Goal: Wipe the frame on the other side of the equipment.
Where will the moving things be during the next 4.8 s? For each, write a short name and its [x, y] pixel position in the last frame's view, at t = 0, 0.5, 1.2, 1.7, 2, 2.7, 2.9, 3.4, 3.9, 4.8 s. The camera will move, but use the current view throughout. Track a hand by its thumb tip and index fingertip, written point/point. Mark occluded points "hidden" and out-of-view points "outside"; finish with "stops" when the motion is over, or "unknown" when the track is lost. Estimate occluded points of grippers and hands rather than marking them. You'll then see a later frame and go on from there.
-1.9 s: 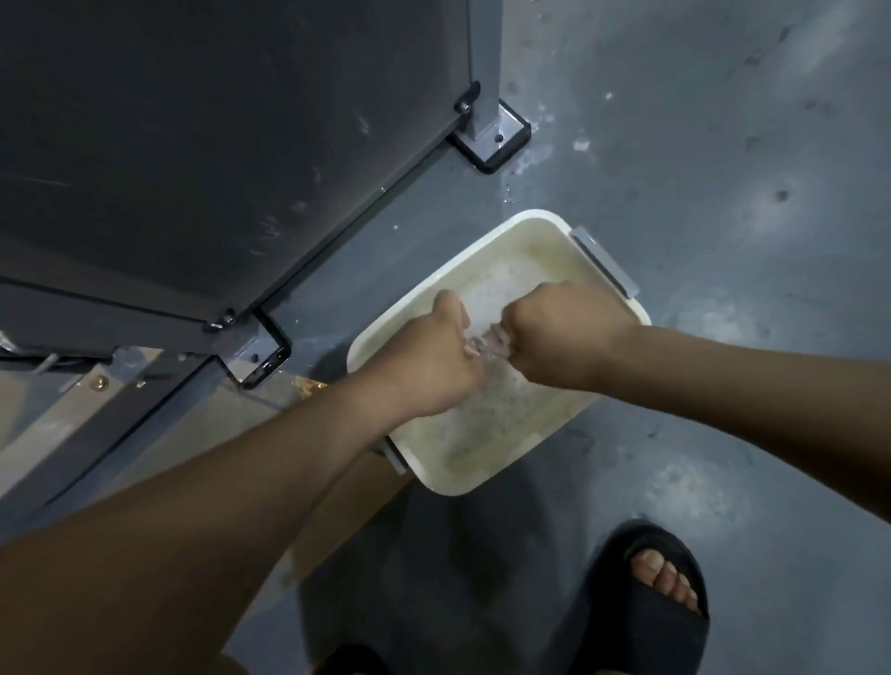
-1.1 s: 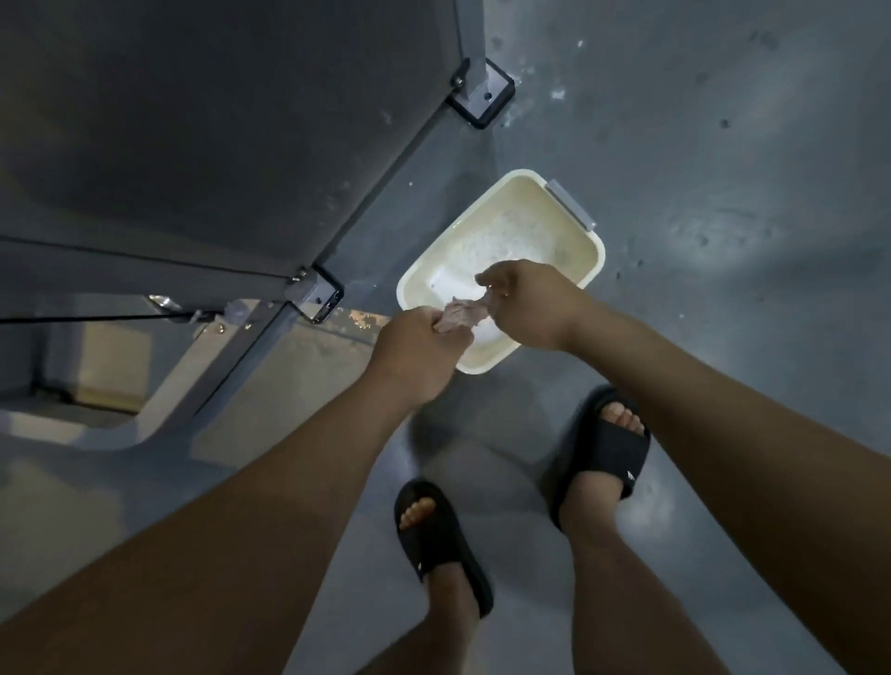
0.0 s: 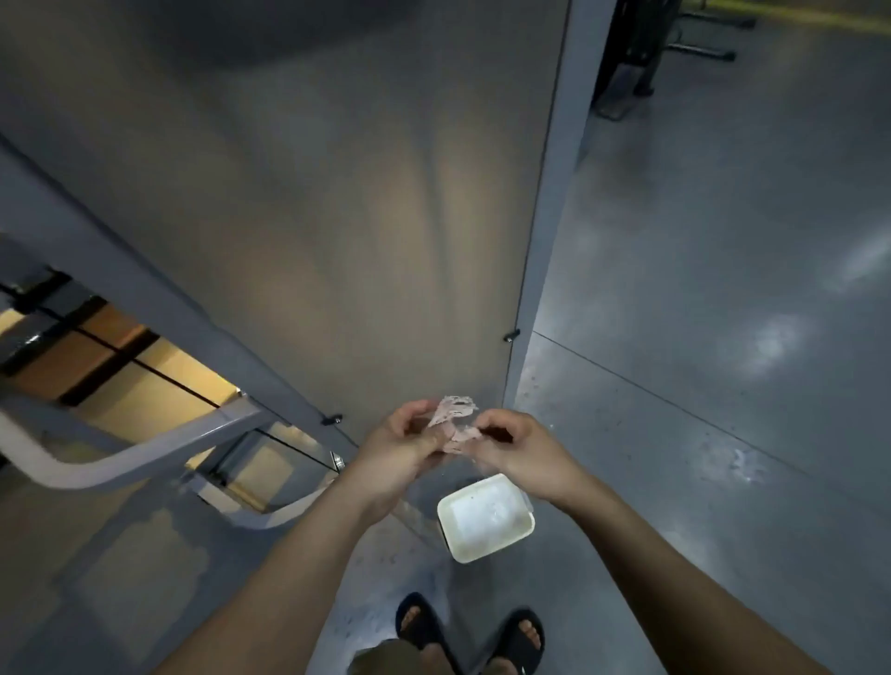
small pale pink cloth: [454, 423] [436, 440] [538, 393] [538, 401] [508, 390] [508, 419] [495, 429] [499, 372] [605, 216] outside
left hand: [448, 427]/[445, 410] [413, 410]/[421, 416] [523, 391]/[517, 394] [488, 375]/[499, 381] [426, 397]/[436, 401] [473, 440]/[494, 455] [454, 444]/[472, 461] [449, 358]/[487, 360] [585, 211]/[588, 199] outside
right hand: [458, 444]/[469, 449] [441, 427]/[449, 421] [528, 379]/[523, 385] [525, 381]/[526, 377] [519, 340]/[516, 346] [526, 408]/[511, 397] [508, 411]/[507, 395] [489, 370]/[494, 373] [594, 205]/[601, 192] outside

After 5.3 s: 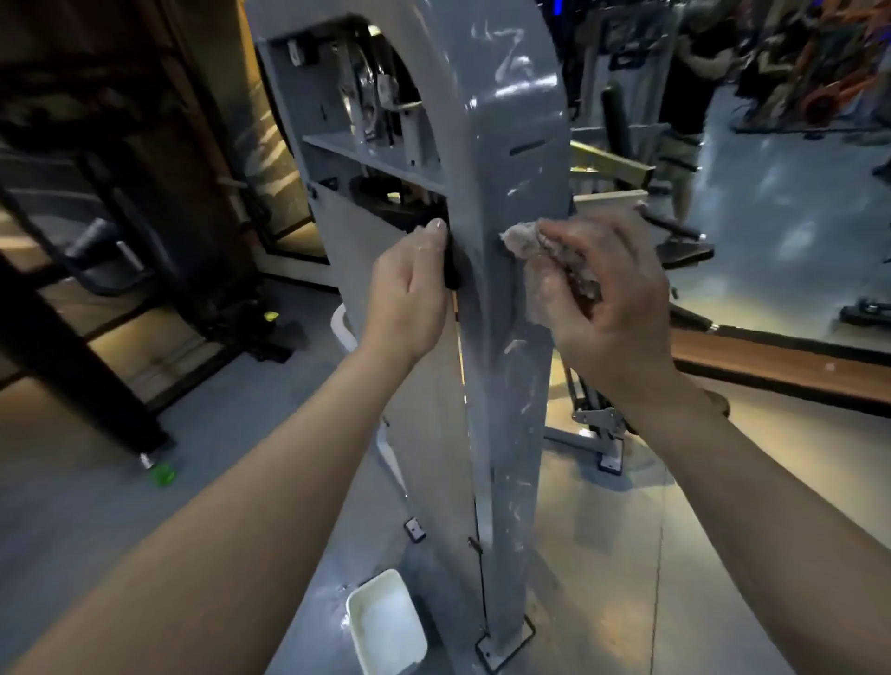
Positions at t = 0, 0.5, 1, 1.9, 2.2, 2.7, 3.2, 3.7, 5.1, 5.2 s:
small pale pink cloth: [540, 257] [563, 160] [531, 212] [505, 166] [518, 181] [504, 178] [539, 219] [558, 121] [525, 225] [529, 193]
left hand: [433, 223]/[436, 284] [447, 212]/[455, 199] [449, 215]/[463, 244] [445, 219]/[476, 218] [438, 227]/[465, 224] [445, 221]/[462, 235] [444, 223]/[463, 243] [437, 228]/[485, 220] [447, 225]/[466, 241] [446, 226]/[464, 240]
right hand: [552, 257]/[556, 226] [592, 163]/[579, 134] [539, 209]/[530, 209] [534, 180]/[506, 165] [551, 191]/[520, 182] [540, 200]/[500, 181] [569, 235]/[535, 221] [586, 134]/[561, 117] [563, 235]/[528, 231] [566, 218]/[527, 204]

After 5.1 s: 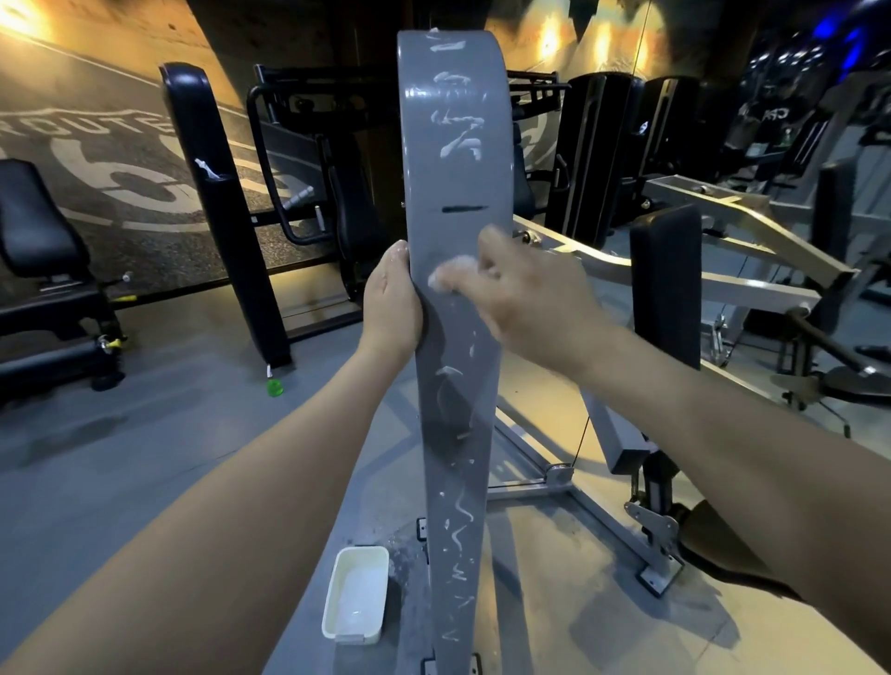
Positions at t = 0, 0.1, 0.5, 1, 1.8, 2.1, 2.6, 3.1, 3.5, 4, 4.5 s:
small pale pink cloth: [452, 270] [460, 246] [479, 277] [482, 338] [498, 312] [498, 164] [488, 279] [476, 350] [481, 359] [489, 377] [475, 432]
left hand: [401, 252]/[427, 271] [400, 253]/[427, 269] [396, 255]/[432, 263] [394, 254]/[430, 262] [395, 256]/[427, 264] [395, 253]/[426, 271] [395, 257]/[425, 265] [397, 259]/[420, 286] [393, 255]/[421, 280] [397, 256]/[420, 281] [422, 406]/[422, 420]
right hand: [490, 289]/[452, 276] [494, 275]/[457, 254] [506, 303]/[473, 278] [505, 350]/[473, 332] [521, 331]/[484, 308] [528, 188]/[508, 158] [500, 298]/[486, 280] [470, 374]/[492, 362] [472, 376]/[475, 382] [469, 401]/[508, 397] [480, 424]/[479, 405]

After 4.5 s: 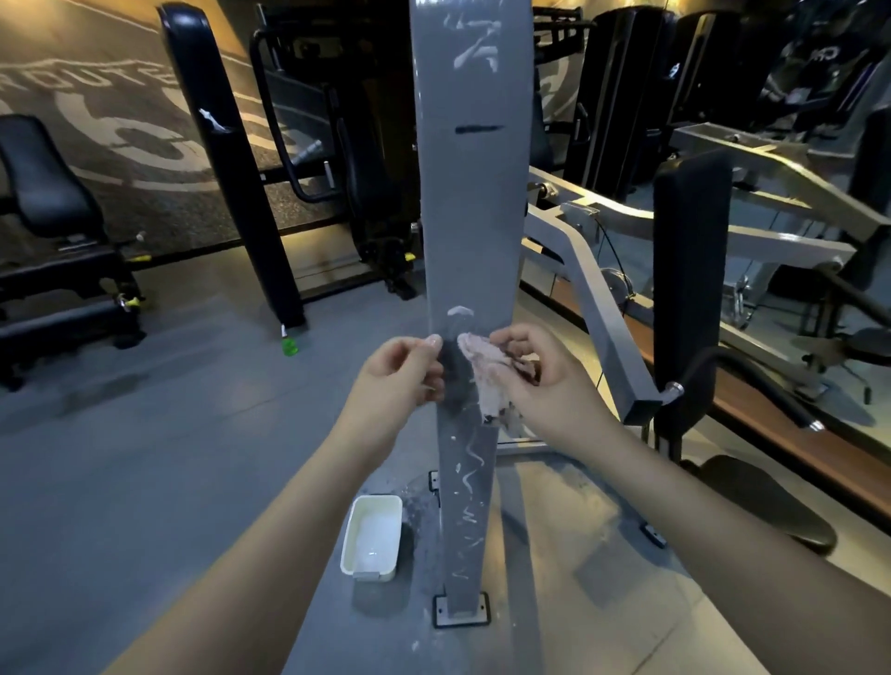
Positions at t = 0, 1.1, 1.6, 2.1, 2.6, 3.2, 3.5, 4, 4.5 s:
small pale pink cloth: [487, 370] [469, 383] [466, 301] [453, 339] [451, 316] [448, 352] [461, 323] [452, 387] [478, 369]
left hand: [434, 346]/[434, 359] [456, 385]/[464, 385] [406, 333]/[412, 292] [393, 353]/[424, 309] [393, 361]/[424, 311] [391, 358]/[423, 314] [390, 375]/[422, 343] [396, 377]/[423, 346] [435, 350]/[426, 340]
right hand: [492, 362]/[491, 343] [460, 402]/[459, 376] [477, 325]/[464, 307] [460, 366]/[449, 350] [471, 332]/[455, 322] [461, 378]/[447, 359] [473, 337]/[462, 330] [469, 413]/[452, 394] [486, 377]/[476, 375]

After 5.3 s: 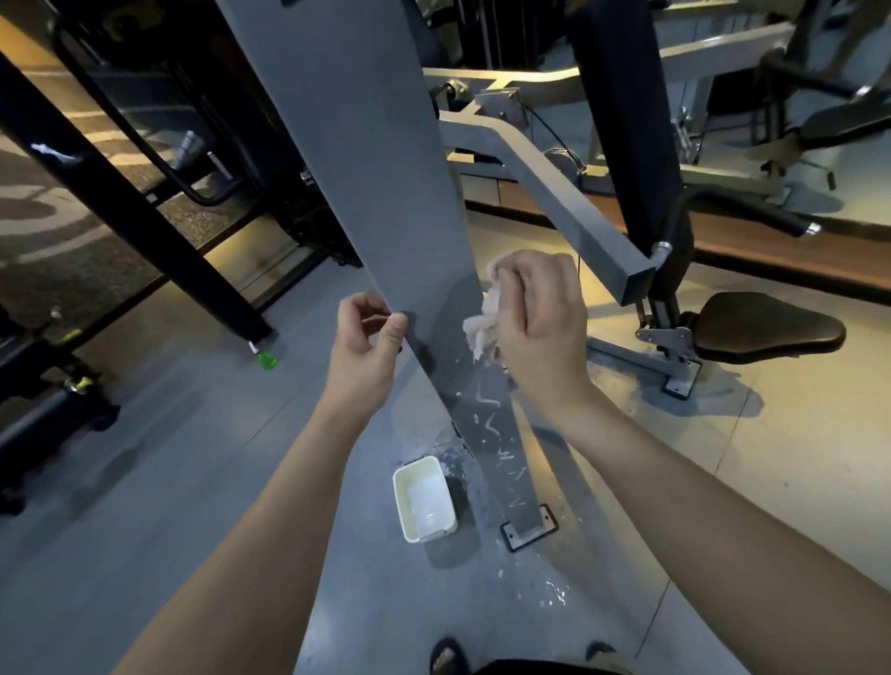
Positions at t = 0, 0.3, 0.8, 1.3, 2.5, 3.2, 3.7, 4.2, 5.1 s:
small pale pink cloth: [486, 320] [454, 306] [459, 344] [450, 329] [471, 321] [467, 384] [459, 374] [441, 346] [450, 408]
left hand: [403, 311]/[386, 307] [402, 314]/[384, 308] [401, 315]/[383, 317] [414, 335]/[393, 331] [414, 336]/[377, 290] [416, 335]/[379, 283] [416, 336]/[378, 283] [405, 336]/[372, 283] [451, 346]/[396, 303]
right hand: [515, 274]/[505, 268] [444, 317]/[468, 274] [462, 332]/[479, 332] [461, 307]/[475, 310] [477, 330]/[489, 308] [473, 387]/[479, 371] [460, 378]/[466, 369] [446, 353]/[451, 339] [453, 409]/[458, 415]

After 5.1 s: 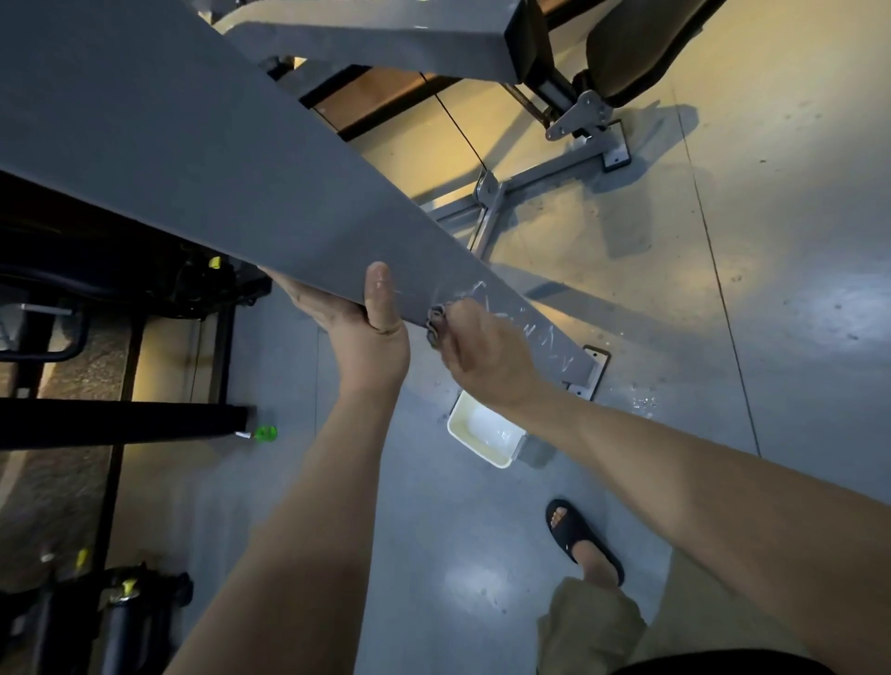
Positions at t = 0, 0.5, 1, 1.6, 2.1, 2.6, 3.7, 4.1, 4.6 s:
small pale pink cloth: [437, 324] [439, 246] [379, 289] [379, 246] [450, 272] [458, 296] [467, 326] [487, 321] [495, 299]
left hand: [375, 252]/[279, 263] [360, 275]/[258, 262] [280, 298]/[254, 263] [321, 286]/[272, 248] [412, 276]/[315, 281] [404, 278]/[327, 281] [409, 278]/[322, 284] [438, 288]/[359, 291] [438, 292]/[365, 288]
right hand: [441, 323]/[451, 324] [444, 240]/[450, 259] [382, 281]/[390, 295] [378, 236]/[394, 252] [454, 272]/[465, 283] [467, 305]/[468, 305] [473, 330]/[472, 328] [493, 322]/[492, 330] [495, 302]/[497, 309]

